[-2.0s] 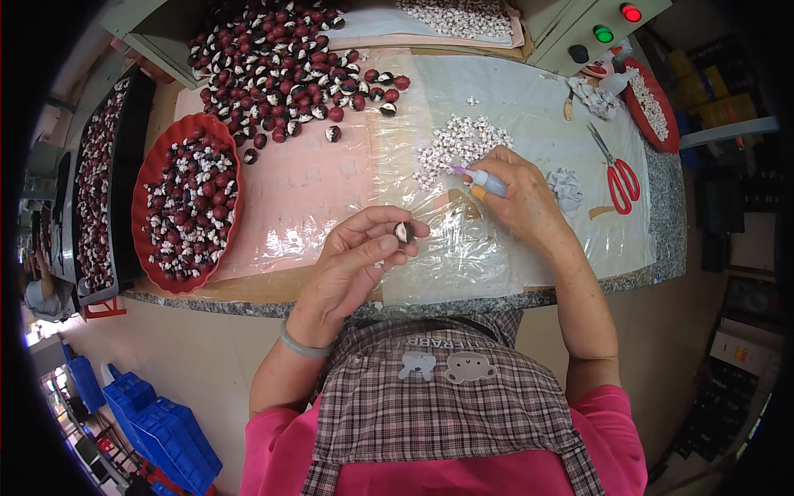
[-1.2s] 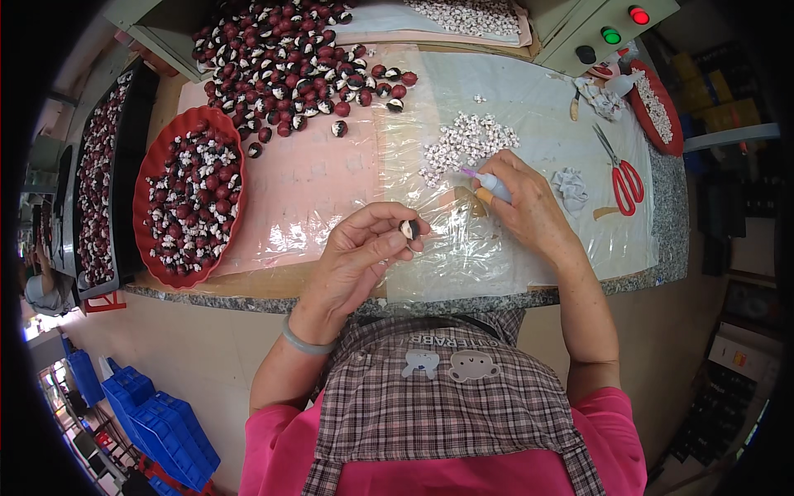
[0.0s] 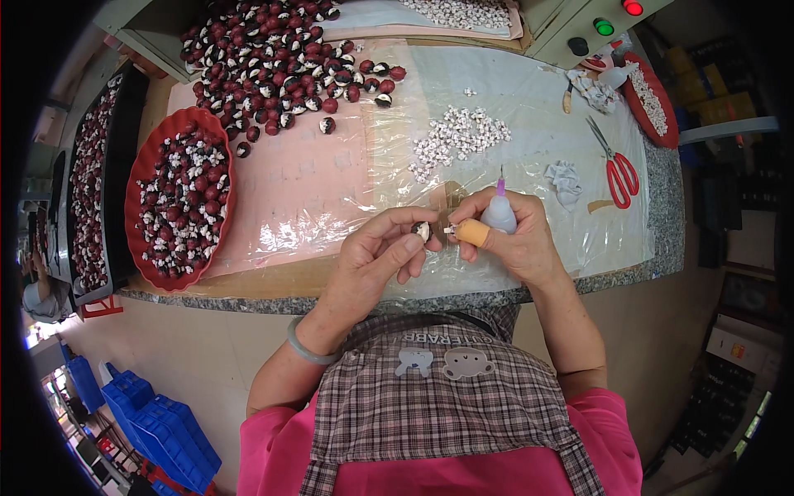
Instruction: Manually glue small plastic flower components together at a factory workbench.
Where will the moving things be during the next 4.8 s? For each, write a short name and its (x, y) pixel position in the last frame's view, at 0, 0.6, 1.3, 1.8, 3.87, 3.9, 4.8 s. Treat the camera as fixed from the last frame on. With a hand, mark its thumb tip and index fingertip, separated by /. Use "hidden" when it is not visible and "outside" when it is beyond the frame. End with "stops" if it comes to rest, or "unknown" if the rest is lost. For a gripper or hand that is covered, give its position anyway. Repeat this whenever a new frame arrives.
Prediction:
glue bottle with purple nozzle: (499, 212) (485, 235) (498, 227) (499, 230) (497, 235) (497, 235) (429, 186)
red, black and white plastic bud: (421, 232) (424, 239) (347, 213) hidden hidden hidden hidden
red, black and white plastic bud: (326, 125) (326, 125) (326, 125) (324, 128) (417, 234) (417, 234) (354, 224)
small white flower piece: (450, 229) (432, 238) (343, 227) hidden hidden hidden hidden
left hand: (419, 238)/(432, 212) (427, 251)/(433, 229) (348, 187)/(360, 169) (332, 132)/(321, 121) (404, 229)/(416, 220) (403, 229)/(416, 219) (346, 226)/(362, 208)
right hand: (463, 230)/(456, 220) (444, 243)/(449, 232) (461, 232)/(457, 206) (460, 238)/(460, 216) (488, 247)/(504, 204) (487, 247)/(504, 205) (426, 192)/(429, 171)

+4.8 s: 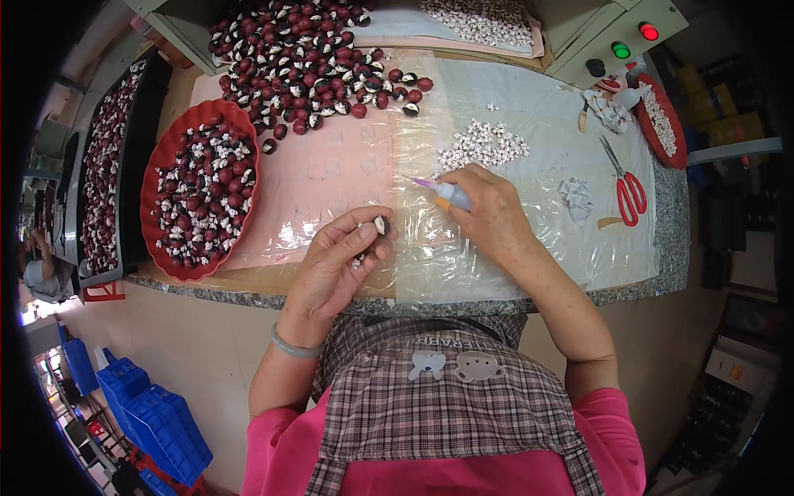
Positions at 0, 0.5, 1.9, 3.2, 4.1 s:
glue bottle with purple nozzle: (450, 195) (476, 189) (478, 246) (500, 244) (510, 222)
red, black and white plastic bud: (381, 226) (376, 231) (427, 244) hidden hidden
left hand: (371, 228)/(387, 211) (368, 232)/(384, 214) (428, 256)/(428, 234) (314, 135)/(316, 119) (412, 222)/(425, 204)
right hand: (447, 200)/(452, 181) (451, 212)/(454, 202) (445, 250)/(443, 245) (468, 247)/(467, 234) (509, 224)/(501, 205)

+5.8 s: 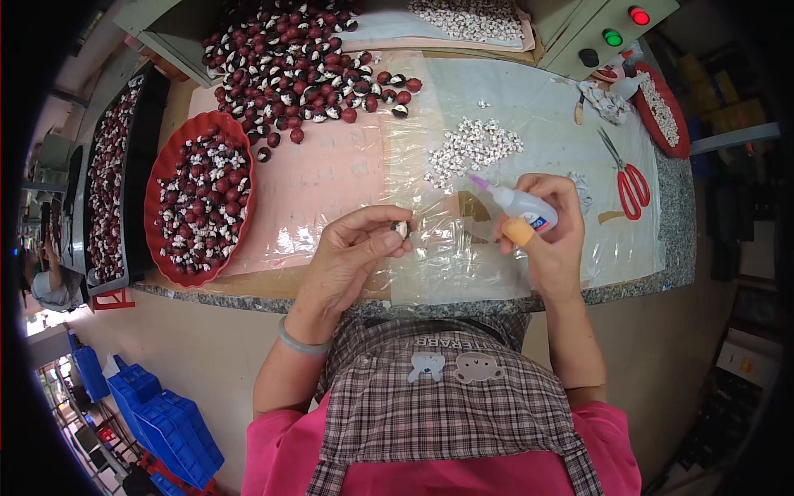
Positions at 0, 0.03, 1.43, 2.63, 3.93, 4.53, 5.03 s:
glue bottle with purple nozzle: (521, 206) (520, 202) (448, 196) (468, 235) (490, 238) (504, 222) (516, 220)
red, black and white plastic bud: (401, 229) (399, 229) (369, 227) (409, 237) hidden hidden hidden
red, black and white plastic bud: (399, 112) (399, 112) (399, 112) (399, 112) (400, 109) (406, 171) (415, 222)
left hand: (397, 236)/(407, 213) (394, 235)/(404, 212) (362, 233)/(372, 207) (412, 251)/(413, 221) (396, 118)/(395, 102) (405, 179)/(415, 157) (407, 227)/(420, 206)
right hand: (509, 223)/(521, 191) (509, 218)/(520, 187) (448, 206)/(446, 184) (431, 245)/(431, 230) (453, 241)/(456, 223) (488, 233)/(491, 203) (496, 235)/(514, 189)

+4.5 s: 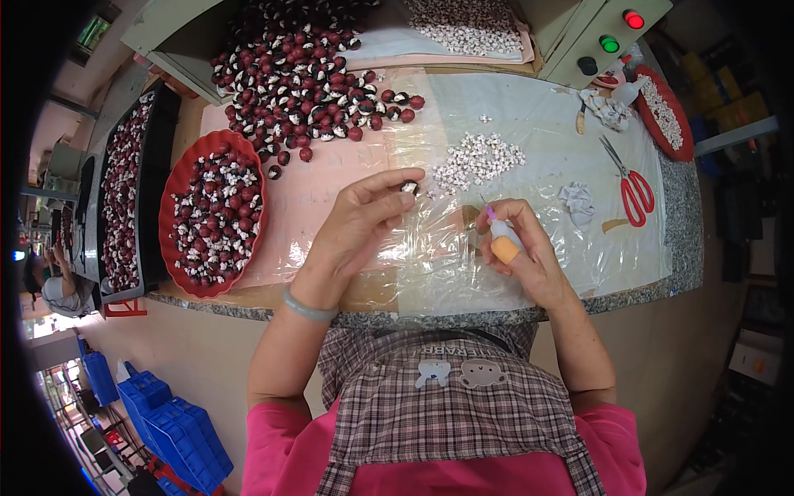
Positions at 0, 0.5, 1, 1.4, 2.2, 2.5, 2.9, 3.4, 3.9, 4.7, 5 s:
glue bottle with purple nozzle: (505, 236) (515, 234) (506, 247) (501, 248) (484, 209) (445, 193) (445, 200) (467, 231) (467, 245) (492, 234) (489, 244)
red, black and white plastic bud: (409, 188) (418, 238) (423, 244) (426, 245) (387, 239) (376, 244) (380, 244) (410, 250) (413, 252) hidden hidden
left hand: (408, 196)/(418, 174) (411, 243)/(424, 222) (417, 248)/(430, 227) (419, 247)/(431, 228) (380, 243)/(390, 222) (370, 248)/(378, 225) (377, 249)/(387, 226) (413, 259)/(419, 234) (415, 261)/(422, 235) (289, 183)/(295, 156) (389, 121)/(396, 100)
right hand: (490, 246)/(492, 217) (496, 249)/(513, 203) (493, 254)/(512, 205) (487, 256)/(504, 208) (470, 220)/(477, 203) (443, 202)/(445, 186) (440, 210)/(445, 195) (433, 247)/(431, 241) (432, 252)/(433, 248) (461, 240)/(458, 228) (458, 252)/(456, 231)

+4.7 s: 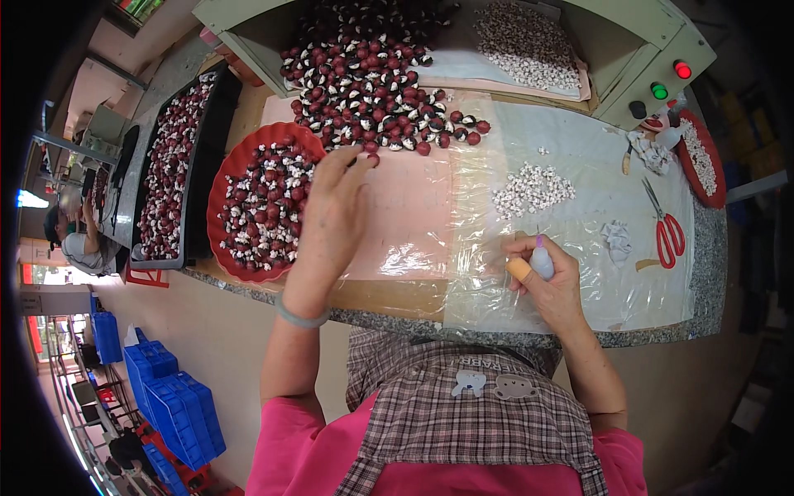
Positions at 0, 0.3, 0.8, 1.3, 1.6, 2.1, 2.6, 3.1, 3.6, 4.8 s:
glue bottle with purple nozzle: (541, 260) (536, 270) (539, 271) (536, 270) (550, 258) (570, 254) (568, 270) (558, 272) (554, 274) (515, 230)
red, black and white plastic bud: hidden hidden (460, 152) (453, 157) (462, 201) (482, 250) (484, 256) (484, 257) (482, 259) (447, 259)
left hand: (359, 186)/(370, 161) (459, 142)/(468, 124) (453, 160)/(463, 147) (452, 168)/(457, 150) (456, 209)/(465, 187) (474, 254)/(482, 233) (473, 258)/(484, 240) (474, 260)/(485, 243) (472, 260)/(484, 244) (437, 260)/(447, 243)
right hand: (512, 263)/(511, 251) (507, 274)/(508, 254) (510, 274)/(511, 262) (509, 274)/(512, 258) (542, 264)/(541, 243) (559, 262)/(574, 228) (559, 279)/(579, 234) (547, 278)/(569, 235) (541, 279)/(564, 244) (508, 240)/(509, 223)

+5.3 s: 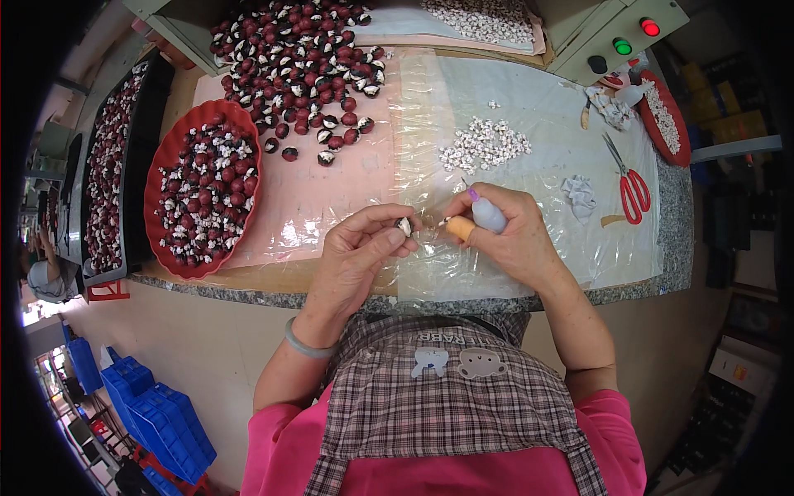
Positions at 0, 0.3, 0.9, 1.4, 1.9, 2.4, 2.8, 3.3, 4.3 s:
glue bottle with purple nozzle: (486, 213) (477, 223) (471, 239) (476, 241) (480, 238) (488, 236) (516, 221) (521, 231) (507, 242)
red, black and white plastic bud: (404, 227) (414, 231) (418, 240) (421, 239) hidden hidden hidden hidden hidden
red, black and white plastic bud: (325, 157) (325, 157) (325, 157) (325, 157) (327, 157) (368, 187) (416, 217) (423, 226) (424, 230)
small white flower piece: (444, 222) (430, 230) (425, 237) (427, 236) hidden hidden hidden hidden hidden
left hand: (398, 232)/(407, 210) (411, 238)/(418, 214) (421, 247)/(426, 224) (422, 247)/(425, 225) (329, 185)/(323, 161) (367, 188)/(371, 177) (406, 222)/(419, 195) (414, 229)/(427, 205) (412, 233)/(427, 210)
right hand: (454, 224)/(455, 213) (442, 234)/(441, 224) (432, 241)/(441, 235) (435, 241)/(437, 233) (440, 241)/(440, 218) (469, 245)/(478, 209) (502, 231)/(511, 195) (515, 239)/(533, 188) (491, 249)/(514, 204)

